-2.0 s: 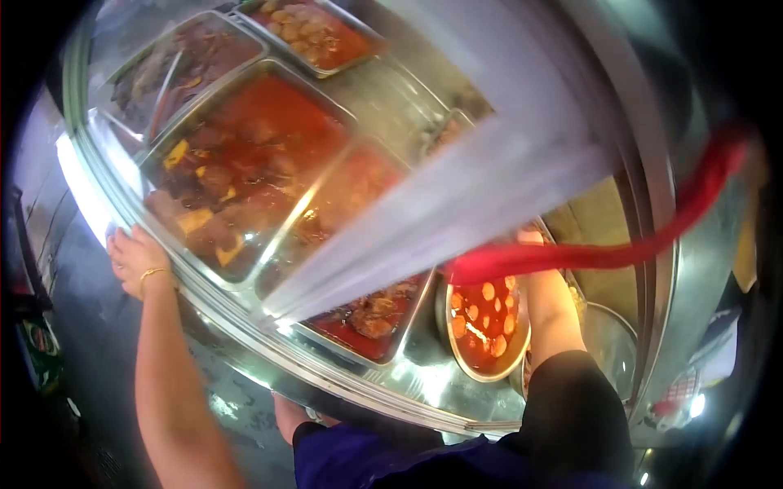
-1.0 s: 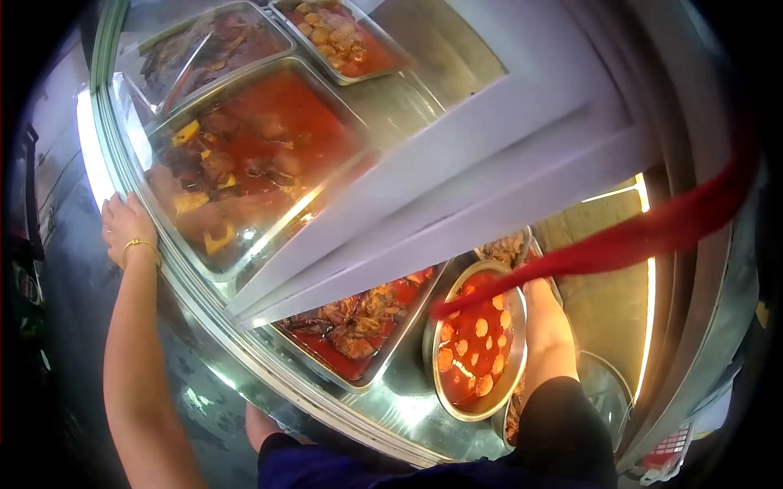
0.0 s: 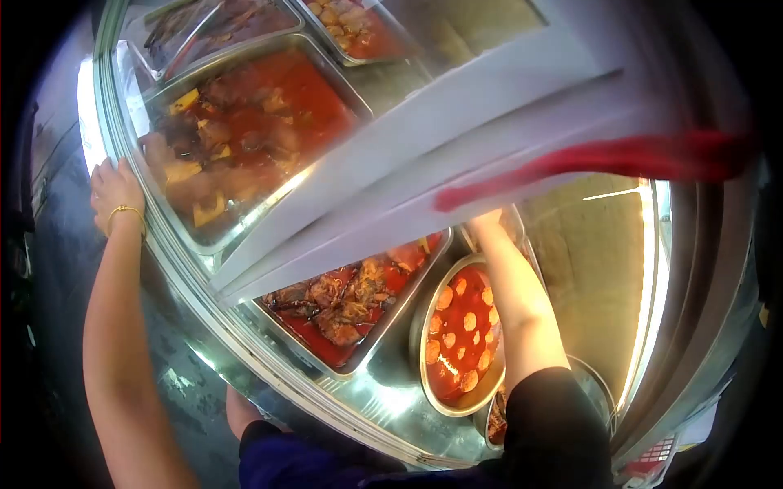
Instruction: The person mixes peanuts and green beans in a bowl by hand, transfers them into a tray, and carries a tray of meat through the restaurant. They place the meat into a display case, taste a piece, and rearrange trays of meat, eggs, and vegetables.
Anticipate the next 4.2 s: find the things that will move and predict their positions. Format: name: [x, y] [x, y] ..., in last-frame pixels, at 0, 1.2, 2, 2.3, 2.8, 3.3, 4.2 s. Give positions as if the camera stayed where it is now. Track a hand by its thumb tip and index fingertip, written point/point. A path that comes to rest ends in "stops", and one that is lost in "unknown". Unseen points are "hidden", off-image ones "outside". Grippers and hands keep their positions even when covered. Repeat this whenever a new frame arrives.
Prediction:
small piece of braised meat: hidden [368, 340] [271, 416] [294, 393] [272, 378] [253, 387] [299, 446]
left hand: [121, 160]/[105, 160] [182, 342]/[146, 312] [250, 412]/[256, 402] [218, 380]/[229, 379] [267, 394]/[263, 374] [224, 381]/[244, 375] [280, 442]/[293, 438]
right hand: [466, 199]/[468, 189] [374, 345]/[378, 323] [284, 407]/[273, 393] [313, 368]/[309, 355] [273, 375]/[273, 360] [264, 380]/[254, 374] [297, 437]/[303, 441]

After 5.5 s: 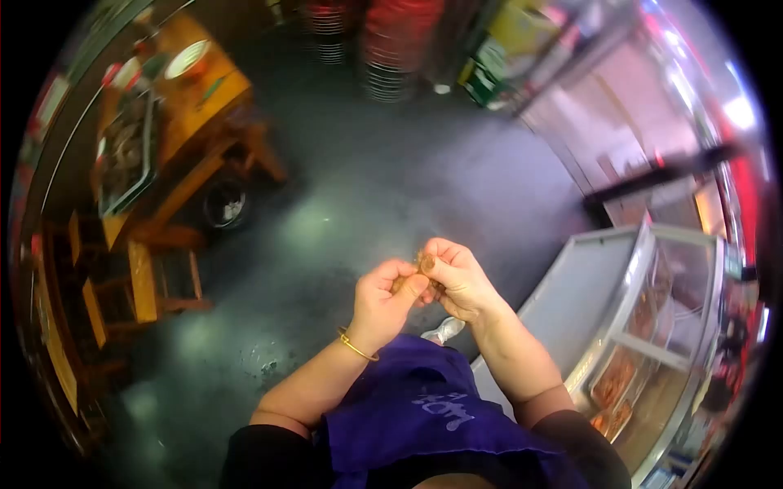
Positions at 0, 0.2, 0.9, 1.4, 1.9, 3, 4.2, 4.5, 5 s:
small piece of braised meat: [422, 269] [332, 253] [192, 326] [119, 273] [111, 266] hidden hidden [106, 321] [110, 320]
white paper tissue: hidden hidden [101, 147] [101, 147] [101, 146] [116, 253] [150, 309] [140, 288] [141, 294]
left hand: [424, 276]/[424, 278] [317, 251]/[326, 251] [185, 329]/[188, 323] [115, 275]/[119, 273] [108, 272]/[111, 268] [87, 253]/[88, 251] [112, 338]/[113, 330] [104, 332]/[104, 321] [107, 326]/[110, 323]
right hand: [425, 256]/[432, 261] [327, 224]/[331, 239] [194, 194]/[195, 196] [196, 179]/[198, 168] [88, 134]/[88, 133] [77, 243]/[72, 248] [104, 311]/[100, 328] [100, 298]/[96, 307] [90, 305]/[88, 307]

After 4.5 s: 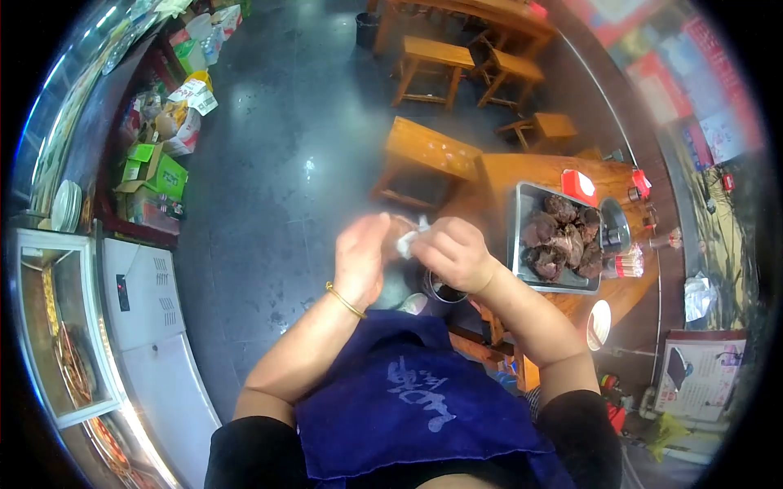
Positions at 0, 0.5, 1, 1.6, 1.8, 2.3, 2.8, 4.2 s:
small piece of braised meat: [394, 232] [392, 240] [390, 248] [388, 256] [392, 258] [382, 241] [411, 253] hidden
white paper tissue: [412, 238] [408, 229] [399, 251] [395, 240] [408, 253] [411, 250] [439, 280] hidden
left hand: [383, 215]/[397, 225] [389, 217]/[391, 222] [385, 227]/[394, 235] [377, 236]/[385, 242] [381, 241]/[390, 246] [382, 239]/[392, 233] [398, 247]/[404, 247] unknown
right hand: [426, 253]/[418, 244] [428, 232]/[428, 228] [421, 262]/[407, 249] [411, 255]/[409, 243] [407, 265]/[413, 259] [424, 262]/[426, 258] [450, 283]/[449, 282] [310, 385]/[306, 375]

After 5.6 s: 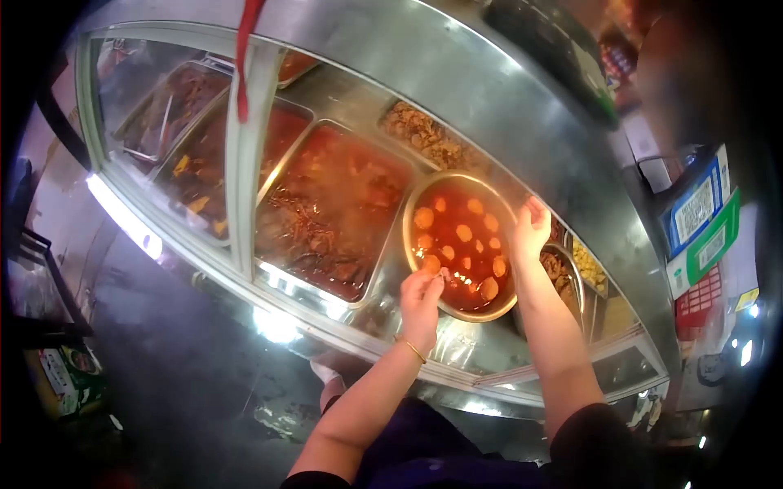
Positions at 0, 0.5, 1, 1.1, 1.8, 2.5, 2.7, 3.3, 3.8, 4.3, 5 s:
small piece of braised meat: [443, 274] [432, 279] [428, 306] [428, 309] [270, 274] stops
round steel bowl of eggs in red broth: [462, 244] [462, 245] [451, 260] stops
steel tray of light brown meat slices: [425, 136] [425, 136] [425, 136] [425, 136] [438, 139] [427, 132] [399, 116] [369, 101] [361, 103] stops
steel tray of chopped meat in red sauce: [534, 193] [534, 193] [534, 193] [534, 193] [534, 193] [534, 193] [534, 193] [534, 193] [527, 188] [521, 197] [500, 191]
left hand: [432, 283]/[432, 276] [428, 284]/[431, 279] [424, 313]/[426, 309] [423, 316]/[424, 312] [266, 279]/[264, 278] stops
right hand: [526, 207]/[533, 197] [516, 180]/[518, 181] [493, 177]/[491, 180] [493, 181]/[491, 183] [490, 180]/[488, 180] [483, 182]/[483, 184] [454, 158]/[454, 161] [411, 140]/[410, 143] [494, 190]/[490, 189] [492, 189]/[491, 190] [467, 168]/[466, 168]

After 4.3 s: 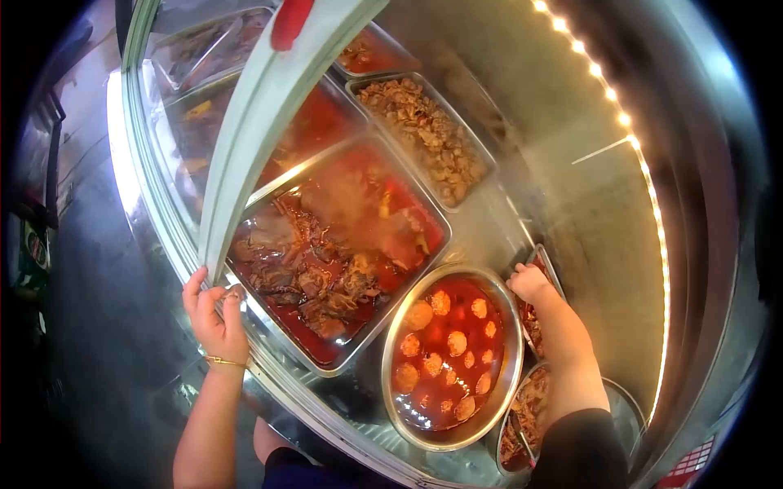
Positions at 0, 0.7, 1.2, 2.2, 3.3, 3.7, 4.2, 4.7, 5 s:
small piece of braised meat: [236, 292] [235, 292] [234, 293] [235, 292] [235, 293] [236, 291] [244, 297] [379, 469] outside
round steel bowl of eggs in red broth: [451, 356] [451, 356] [451, 356] [451, 356] [451, 356] [451, 356] [455, 362] [459, 371] [459, 371]
steel tray of chopped meat in red sauce: [538, 303] [523, 291] [517, 277] [518, 277] [504, 246] stops
left hand: [230, 295]/[227, 296] [229, 297]/[227, 297] [227, 294]/[226, 293] [229, 295]/[228, 295] [231, 295]/[230, 295] [234, 293]/[230, 295] [242, 301]/[233, 295] [211, 368]/[201, 351] [265, 472]/[264, 469]
right hand: [519, 288]/[517, 288] [506, 257]/[504, 256] [542, 266]/[543, 257] [543, 337]/[539, 339] [542, 303]/[537, 302] [562, 292]/[552, 294] [487, 427]/[517, 410] outside outside

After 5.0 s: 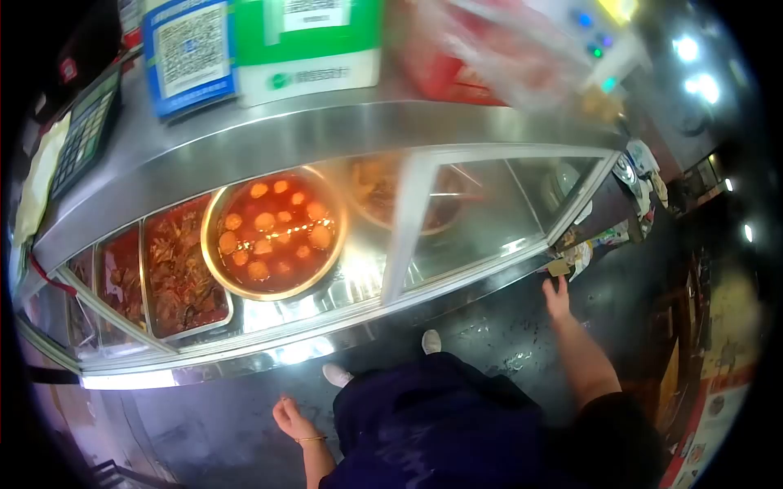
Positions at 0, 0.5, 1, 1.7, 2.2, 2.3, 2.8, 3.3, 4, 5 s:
small piece of braised meat: [334, 318] [518, 273] [533, 292] [630, 424] hidden hidden hidden hidden hidden hidden
white-framed sliding glass door: [489, 214] [480, 207] [467, 200] [371, 240] [259, 294] [252, 294] [210, 279] stops
white-framed sliding glass door: hidden hidden [495, 198] [495, 198] [495, 198] [495, 198] [495, 198] [477, 197] [463, 196] [413, 216]
left hand: [284, 398]/[286, 398] [519, 275]/[513, 274] [539, 294]/[526, 293] [628, 423]/[620, 424] outside outside [376, 439]/[331, 430] [483, 342]/[431, 336] [525, 327]/[484, 332] [482, 397]/[441, 408]
right hand: [546, 282]/[559, 271] [582, 186]/[589, 182] [580, 184]/[577, 186] [544, 202]/[546, 187] [447, 243]/[447, 207] [420, 248]/[417, 212] [434, 266]/[424, 246] [582, 186]/[587, 183] [579, 181]/[578, 179] [467, 202]/[423, 194]

